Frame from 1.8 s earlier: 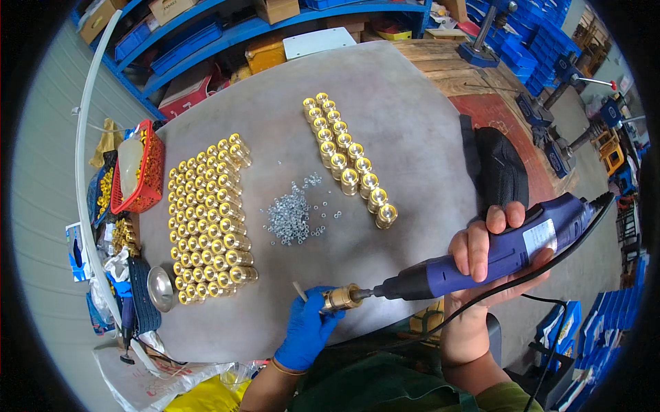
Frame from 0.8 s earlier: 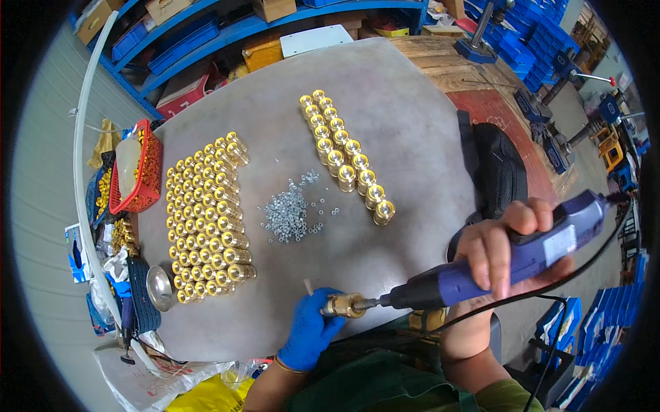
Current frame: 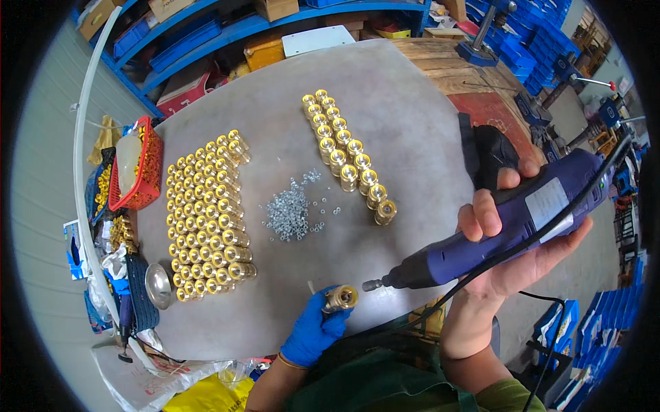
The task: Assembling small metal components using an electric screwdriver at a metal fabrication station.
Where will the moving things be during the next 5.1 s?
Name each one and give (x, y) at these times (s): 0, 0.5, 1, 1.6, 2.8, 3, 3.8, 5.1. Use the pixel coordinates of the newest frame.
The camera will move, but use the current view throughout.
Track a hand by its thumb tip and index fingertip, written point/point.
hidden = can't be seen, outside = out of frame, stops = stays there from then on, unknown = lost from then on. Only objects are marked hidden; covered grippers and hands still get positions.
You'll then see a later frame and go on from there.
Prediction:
purple electric screwdriver: (500, 229) (491, 243) (499, 245) (508, 243) (488, 236) (486, 239) (466, 234) (497, 238)
metal T-handle wrench: (313, 290) (315, 292) (319, 290) (316, 282) (278, 274) (302, 259) (289, 260) (289, 260)
brass cylindrical fitting: (341, 299) (346, 300) (351, 298) (338, 296) (313, 271) (302, 267) (296, 263) (296, 263)
left hand: (321, 293)/(342, 292) (350, 310)/(346, 295) (341, 299)/(352, 297) (318, 282)/(337, 299) (303, 267)/(301, 266) (309, 270)/(294, 254) (134, 355)/(132, 350) (317, 216)/(319, 209)
right hand: (589, 223)/(534, 159) (578, 247)/(513, 187) (576, 262)/(510, 197) (583, 258)/(569, 152) (552, 283)/(496, 189) (551, 281)/(493, 193) (535, 225)/(502, 173) (565, 245)/(527, 195)

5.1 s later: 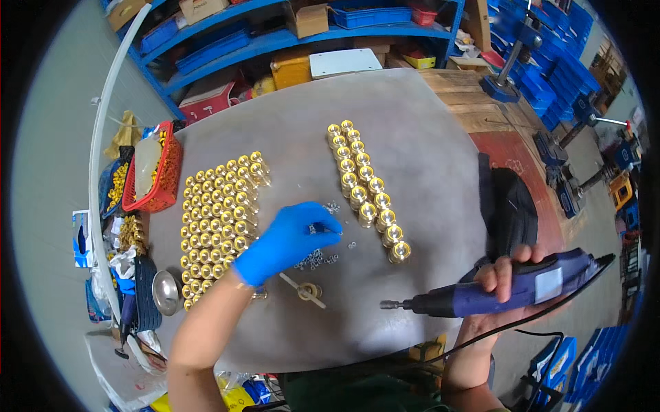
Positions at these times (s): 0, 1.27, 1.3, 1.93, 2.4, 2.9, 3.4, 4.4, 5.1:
purple electric screwdriver: (502, 290) (438, 277) (438, 277) (459, 285) (477, 294) (482, 293) (508, 301) (482, 283) (453, 280)
metal T-handle wrench: (303, 291) (303, 291) (303, 291) (293, 297) (302, 319) (305, 308) (376, 214) (340, 266) (364, 299)
brass cylindrical fitting: (308, 293) (308, 293) (308, 293) (332, 308) (342, 328) (347, 319) (372, 228) stops
left hand: (332, 250)/(333, 243) (355, 345)/(358, 325) (354, 344)/(355, 320) (313, 305)/(312, 296) (335, 330)/(332, 322) (325, 306)/(327, 304) (371, 238)/(368, 191) (349, 268)/(354, 266) (359, 312)/(373, 298)
right hand: (565, 300)/(536, 252) (493, 245)/(457, 231) (494, 245)/(458, 231) (519, 254)/(489, 235) (543, 279)/(514, 247) (546, 288)/(521, 248) (568, 301)/(555, 257) (551, 274)/(525, 240) (512, 256)/(486, 243)

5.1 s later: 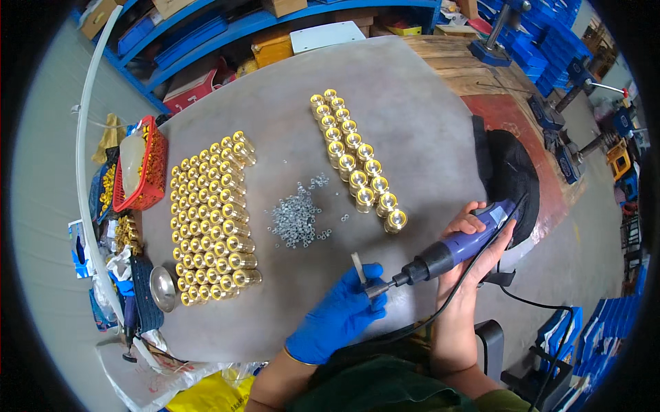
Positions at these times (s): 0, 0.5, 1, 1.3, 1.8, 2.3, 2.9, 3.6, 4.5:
purple electric screwdriver: (455, 248) (463, 252) (461, 250) (459, 248) (458, 244) (453, 237) (460, 244) (478, 254) (492, 256)
metal T-handle wrench: (361, 274) (315, 215) (330, 212) (333, 214) (228, 136) (242, 135) (256, 170) (303, 295) (291, 278)
brass cylindrical fitting: (243, 152) (243, 152) (243, 152) (243, 152) (243, 152) (247, 153) (275, 180) (351, 300) (332, 278)
left hand: (357, 288)/(371, 272) (313, 227)/(313, 223) (326, 224)/(323, 218) (329, 225)/(326, 223) (235, 139)/(229, 147) (251, 147)/(237, 141) (276, 186)/(269, 177) (326, 296)/(336, 287) (318, 277)/(316, 272)
right hand: (516, 222)/(488, 207) (525, 225)/(496, 209) (522, 225)/(492, 209) (518, 220)/(489, 207) (517, 213)/(487, 199) (509, 206)/(480, 193) (525, 212)/(495, 195) (550, 229)/(518, 202) (566, 246)/(538, 203)

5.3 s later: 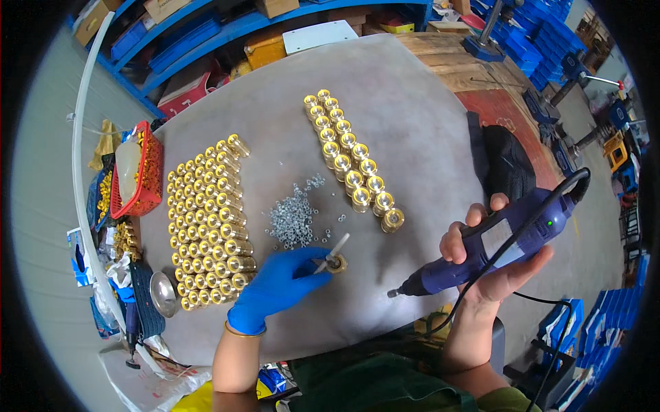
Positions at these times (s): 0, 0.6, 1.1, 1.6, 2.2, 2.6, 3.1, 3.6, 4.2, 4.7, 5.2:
purple electric screwdriver: (490, 244) (480, 245) (476, 241) (474, 243) (469, 244) (469, 242) (470, 240) (474, 243) (480, 244) (484, 241) (487, 241)
metal T-handle wrench: (332, 253) (322, 250) (333, 268) (319, 266) (320, 271) (320, 264) (290, 273) (289, 261) (289, 261) (308, 281) (313, 270)
brass cylindrical fitting: (336, 264) (339, 269) (337, 275) (338, 277) (337, 273) (336, 273) (329, 269) (329, 268) (349, 268) (353, 262) (353, 262)
left hand: (329, 279)/(327, 256) (326, 253)/(338, 250) (345, 264)/(348, 269) (334, 261)/(338, 267) (330, 263)/(338, 263) (329, 261)/(339, 253) (291, 278)/(292, 258) (335, 281)/(318, 245) (355, 278)/(347, 255) (309, 277)/(306, 253) (314, 276)/(313, 263)
right hand: (553, 257)/(499, 195) (550, 234)/(497, 187) (544, 229)/(488, 184) (543, 229)/(485, 185) (540, 231)/(480, 189) (537, 230)/(477, 188) (538, 228)/(480, 189) (540, 232)/(485, 189) (543, 231)/(492, 190) (548, 228)/(499, 188) (551, 228)/(501, 188)

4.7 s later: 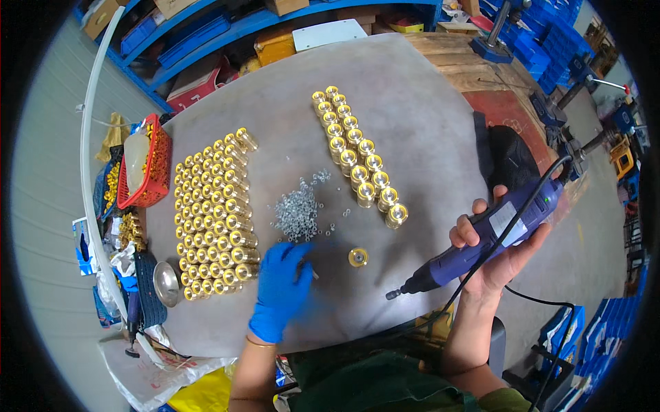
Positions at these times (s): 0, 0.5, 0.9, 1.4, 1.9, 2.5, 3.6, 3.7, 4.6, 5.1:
purple electric screwdriver: (486, 238) (489, 238) (494, 237) (501, 250) (492, 260) (502, 253) (525, 278) (521, 276) (507, 254) (474, 246)
metal T-handle wrench: (312, 274) (317, 262) (375, 255) (312, 278) (310, 290) (317, 292) (305, 258) (332, 235) (333, 212) (338, 276)
brass cylindrical fitting: (358, 257) (358, 257) (364, 259) (350, 287) (346, 296) (355, 296) (345, 255) (353, 230) (374, 209) (374, 209)
left hand: (314, 270)/(311, 246) (319, 269)/(318, 256) (359, 262)/(360, 248) (347, 296)/(343, 281) (347, 305)/(339, 288) (353, 307)/(345, 291) (342, 265)/(327, 237) (346, 239)/(322, 203) (339, 216)/(334, 211) (358, 282)/(356, 274)
right hand: (550, 226)/(501, 185) (553, 227)/(504, 186) (556, 228)/(506, 189) (575, 255)/(538, 204) (575, 255)/(539, 208) (583, 273)/(532, 193) (593, 304)/(588, 232) (583, 302)/(568, 228) (568, 275)/(534, 213) (550, 231)/(517, 199)

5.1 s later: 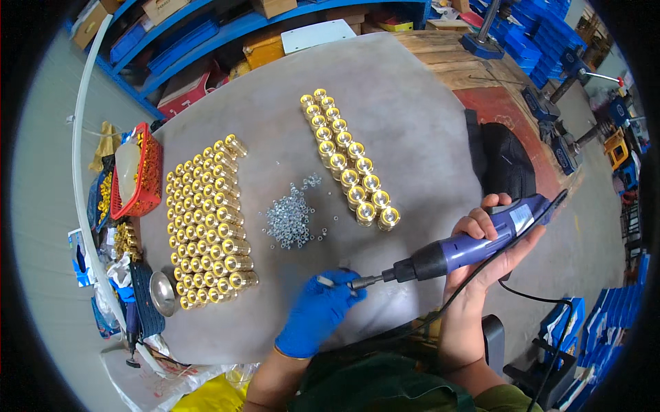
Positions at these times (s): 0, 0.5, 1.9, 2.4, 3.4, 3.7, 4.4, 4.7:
purple electric screwdriver: (467, 247) (447, 253) (449, 249) (443, 247) (442, 235) (448, 238) (465, 251) (466, 252)
metal T-handle wrench: (330, 282) (350, 290) (320, 217) (315, 215) (234, 132) (241, 162) (296, 294) (299, 293)
brass cylindrical fitting: (236, 145) (236, 145) (236, 145) (236, 145) (235, 144) (269, 173) (346, 295) (351, 294)
left hand: (351, 287)/(349, 279) (351, 297)/(357, 285) (317, 229)/(316, 222) (313, 219)/(309, 217) (243, 147)/(237, 130) (262, 175)/(258, 164) (321, 295)/(332, 286) (324, 289)/(334, 285)
right hand: (545, 230)/(510, 199) (515, 220)/(483, 205) (511, 220)/(483, 207) (505, 214)/(475, 200) (496, 203)/(466, 190) (511, 207)/(480, 187) (546, 228)/(510, 203) (547, 228)/(509, 207)

